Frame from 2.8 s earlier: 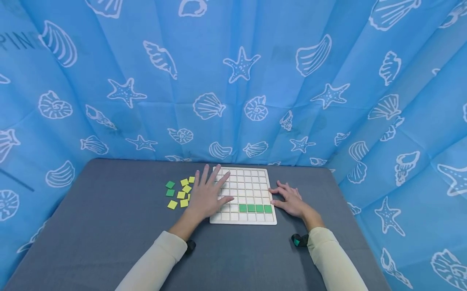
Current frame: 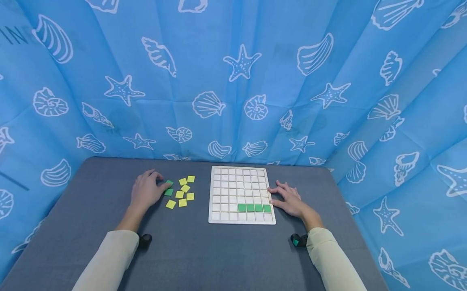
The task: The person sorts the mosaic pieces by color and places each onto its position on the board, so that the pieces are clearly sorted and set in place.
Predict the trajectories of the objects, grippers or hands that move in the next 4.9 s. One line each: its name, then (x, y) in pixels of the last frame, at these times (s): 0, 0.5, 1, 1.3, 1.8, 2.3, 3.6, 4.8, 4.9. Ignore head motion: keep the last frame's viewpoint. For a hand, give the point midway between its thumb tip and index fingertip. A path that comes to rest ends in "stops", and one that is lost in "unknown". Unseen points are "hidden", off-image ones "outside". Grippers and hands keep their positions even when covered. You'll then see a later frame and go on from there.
green square tile: (169, 184) (169, 183) (169, 179) (171, 176) (182, 179) (200, 185) (231, 199) (236, 207) (235, 207)
left hand: (170, 182) (172, 184) (173, 180) (177, 177) (187, 180) (203, 183) (236, 199) (239, 207) (239, 207)

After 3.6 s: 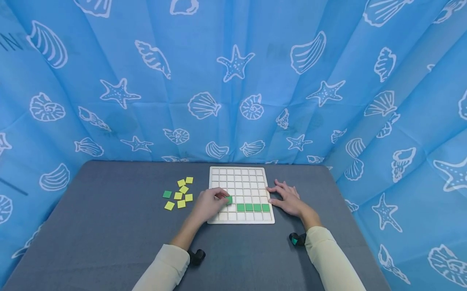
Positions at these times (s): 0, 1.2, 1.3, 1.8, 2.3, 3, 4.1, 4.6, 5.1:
left hand: (234, 199) (237, 207) (237, 207) (237, 193) (230, 190) (215, 187) (189, 184) (174, 185) (170, 190)

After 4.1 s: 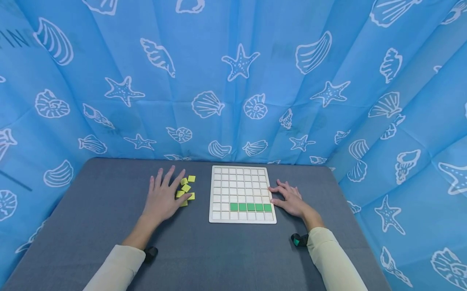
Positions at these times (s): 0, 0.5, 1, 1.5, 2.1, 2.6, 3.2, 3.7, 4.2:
green square tile: (169, 192) (169, 192) (169, 192) (170, 192) (171, 187) (186, 191) (202, 192) (214, 196) (221, 202)
left hand: (192, 182) (177, 184) (172, 189) (173, 192) (175, 188) (189, 190) (205, 190) (218, 194) (226, 200)

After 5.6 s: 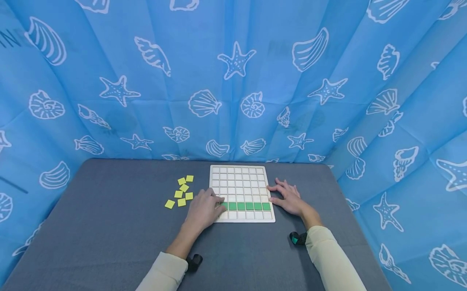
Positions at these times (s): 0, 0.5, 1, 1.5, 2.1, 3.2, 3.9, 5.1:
yellow square tile: (189, 179) (189, 179) (189, 179) (189, 179) (189, 179) (190, 179) (187, 179) (204, 177)
left hand: (230, 204) (233, 190) (231, 184) unknown

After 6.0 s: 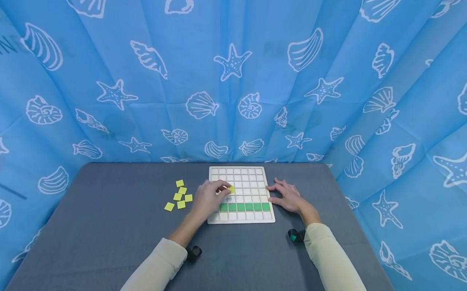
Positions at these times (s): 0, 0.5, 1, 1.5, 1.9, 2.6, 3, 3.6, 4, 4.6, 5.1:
yellow square tile: (231, 189) (246, 195) (258, 201) (265, 210) (268, 214) stops
left hand: (235, 189) (250, 195) (263, 202) (271, 211) (273, 214) (276, 217) (275, 204) (254, 193) (240, 191) (219, 190) (202, 191)

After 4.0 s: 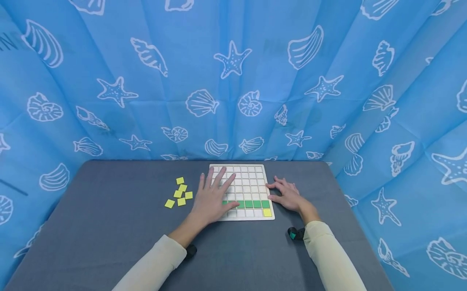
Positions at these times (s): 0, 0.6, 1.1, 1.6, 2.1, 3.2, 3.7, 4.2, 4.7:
yellow square tile: (189, 195) (189, 195) (189, 195) (188, 194) (188, 195) (198, 190) (210, 189) (226, 191) (236, 193)
left hand: (240, 189) (219, 187) (202, 188) (194, 193) (193, 195) (202, 190) (215, 188) (231, 190) (241, 193)

